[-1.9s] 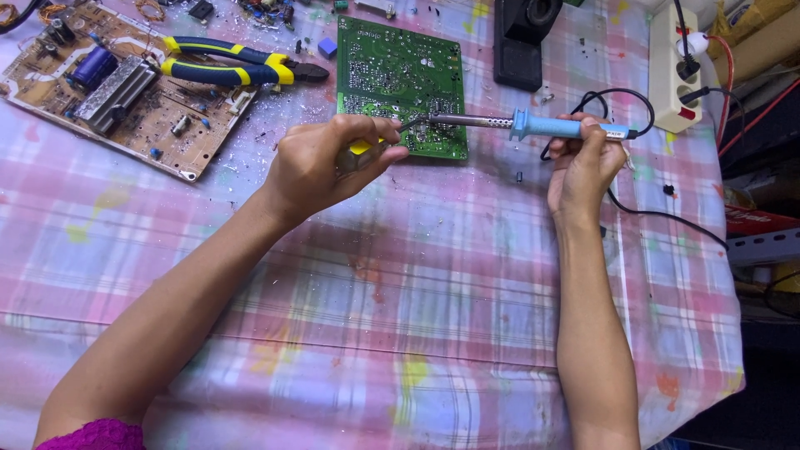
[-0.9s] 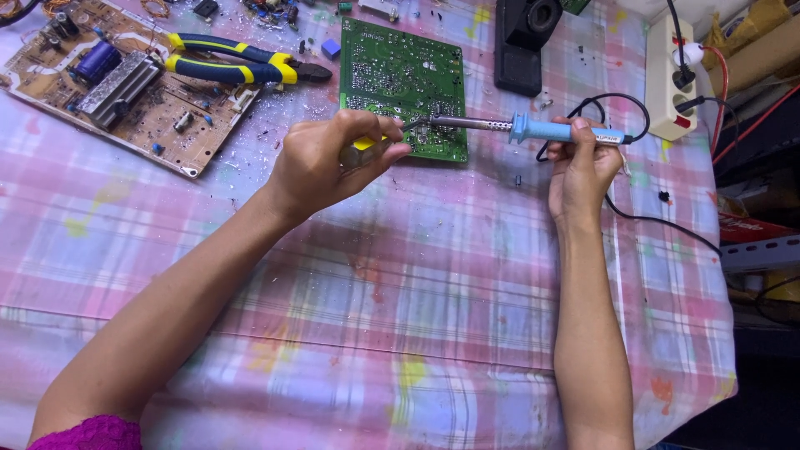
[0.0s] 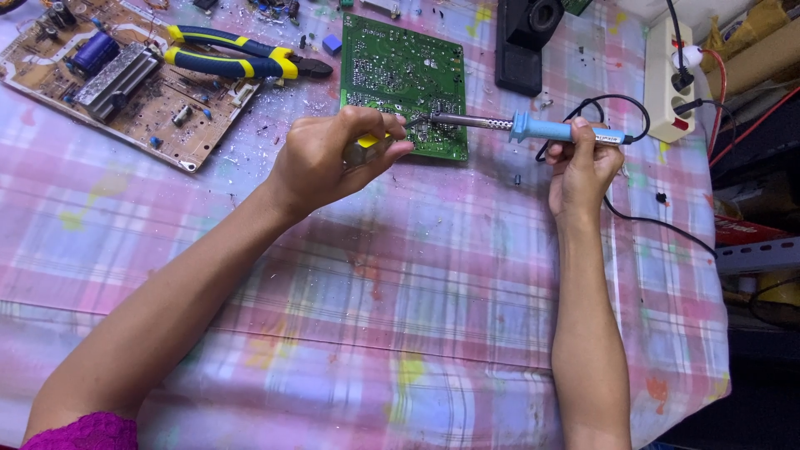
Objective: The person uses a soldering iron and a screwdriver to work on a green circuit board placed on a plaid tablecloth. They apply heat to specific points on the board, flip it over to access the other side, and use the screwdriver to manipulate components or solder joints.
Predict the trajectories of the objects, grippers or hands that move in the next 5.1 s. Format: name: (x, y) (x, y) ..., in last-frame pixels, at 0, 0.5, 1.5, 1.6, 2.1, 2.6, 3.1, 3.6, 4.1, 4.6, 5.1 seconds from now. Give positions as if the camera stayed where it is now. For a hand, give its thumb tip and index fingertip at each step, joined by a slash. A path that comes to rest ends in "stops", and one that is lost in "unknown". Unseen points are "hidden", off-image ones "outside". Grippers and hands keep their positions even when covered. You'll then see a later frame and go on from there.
light blue soldering iron: (526, 126) (525, 129) (526, 128) (526, 128) (533, 131) (531, 129) (528, 129) (524, 129) (511, 135) stops
yellow-handled screwdriver: (384, 134) (380, 129) (373, 113) (376, 114) (361, 97) (355, 103) (359, 112) (365, 119) (375, 131) (376, 139) (393, 167)
left hand: (405, 137)/(382, 134) (400, 135)/(372, 124) (390, 111)/(347, 94) (390, 115)/(348, 96) (366, 97)/(326, 86) (357, 117)/(318, 92) (366, 125)/(330, 105) (374, 136)/(343, 123) (385, 150)/(356, 151) (393, 152)/(366, 156) (416, 190)/(406, 186)
right hand: (576, 120)/(572, 127) (563, 120)/(566, 125) (563, 118)/(557, 126) (563, 118)/(561, 126) (570, 121)/(564, 129) (568, 120)/(564, 130) (567, 119)/(562, 128) (566, 117)/(559, 132) (540, 133)/(535, 141) (533, 136)/(523, 142) (538, 127)/(531, 137)

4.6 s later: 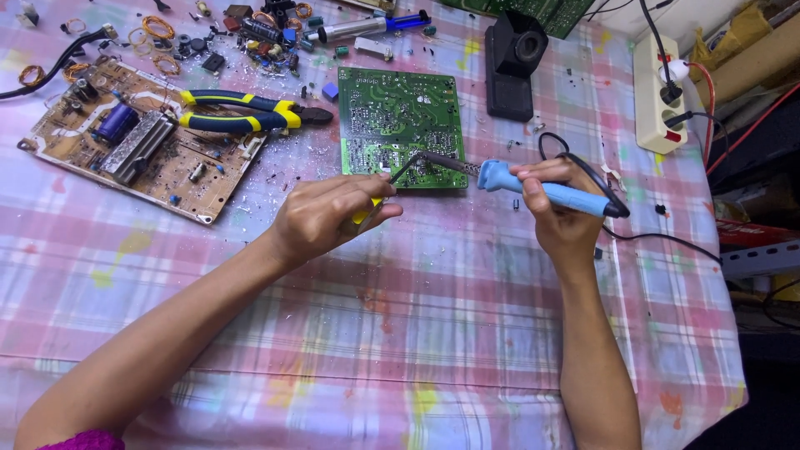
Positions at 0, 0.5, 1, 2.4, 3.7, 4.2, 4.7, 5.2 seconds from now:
light blue soldering iron: (501, 177) (505, 176) (482, 193) (441, 231) (485, 206) (466, 219) (484, 212) (481, 208)
yellow-handled screwdriver: (380, 194) (398, 217) (380, 203) (352, 159) (350, 162) (350, 164) (346, 161) (342, 158)
left hand: (397, 203)/(372, 210) (420, 236)/(411, 233) (399, 212)/(387, 213) (367, 170)/(353, 170) (366, 168)/(352, 167) (367, 166)/(353, 165) (366, 162)/(350, 159) (361, 158)/(347, 157)
right hand: (526, 177)/(518, 180) (530, 168)/(526, 174) (496, 196)/(495, 199) (440, 259)/(440, 253) (525, 206)/(517, 216) (492, 223)/(493, 233) (515, 212)/(510, 219) (517, 210)/(513, 216)

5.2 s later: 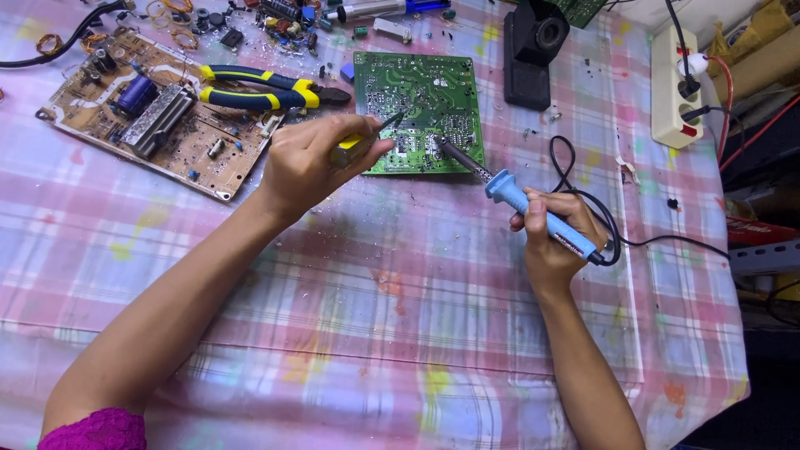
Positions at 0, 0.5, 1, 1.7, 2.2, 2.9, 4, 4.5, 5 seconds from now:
light blue soldering iron: (508, 190) (504, 193) (561, 158) (588, 58) (566, 70) stops
yellow-handled screwdriver: (365, 138) (365, 138) (346, 107) (337, 106) (339, 104) (317, 87) (419, 228) (421, 200) (423, 193)
square green and tan circuit board: (418, 112) (418, 112) (418, 112) (418, 112) (418, 112) (419, 96) (155, 47) (160, 94) (160, 94)
left hand: (384, 139)/(370, 136) (384, 140)/(370, 136) (364, 116)/(357, 117) (361, 114)/(347, 109) (359, 106)/(346, 105) (339, 93)/(328, 90) (429, 239)/(427, 251) (430, 231)/(424, 237) (435, 238)/(424, 240)
right hand: (537, 196)/(531, 203) (531, 198)/(527, 205) (590, 177)/(585, 172) (612, 57)/(611, 59) (548, 104)/(575, 95) (415, 151)/(416, 153) (230, 0)/(221, 4) outside (392, 5)/outside

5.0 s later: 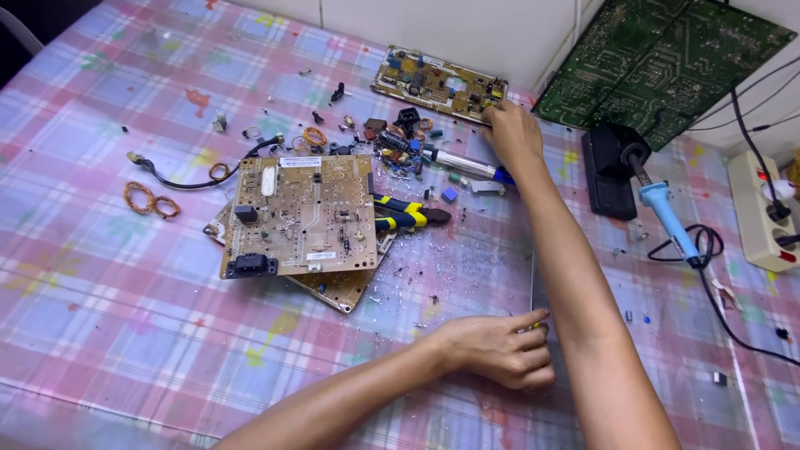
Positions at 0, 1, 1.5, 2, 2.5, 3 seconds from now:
yellow-handled screwdriver: (531, 315) (526, 311) (525, 312) (526, 325) (491, 292) (466, 229)
rectangular circuit board with cutout: (440, 85) (426, 97) (437, 79) (492, 47) (588, 219) (625, 253)
left hand: (548, 366)/(533, 364) (545, 361)/(530, 364) (547, 370)/(529, 364) (545, 389)/(535, 369) (527, 320)/(527, 318) (476, 264)/(504, 266)
right hand: (482, 132)/(486, 117) (457, 150)/(471, 121) (457, 87)/(452, 76) (534, 58)/(531, 39) (648, 279)/(660, 266) (681, 321)/(697, 311)

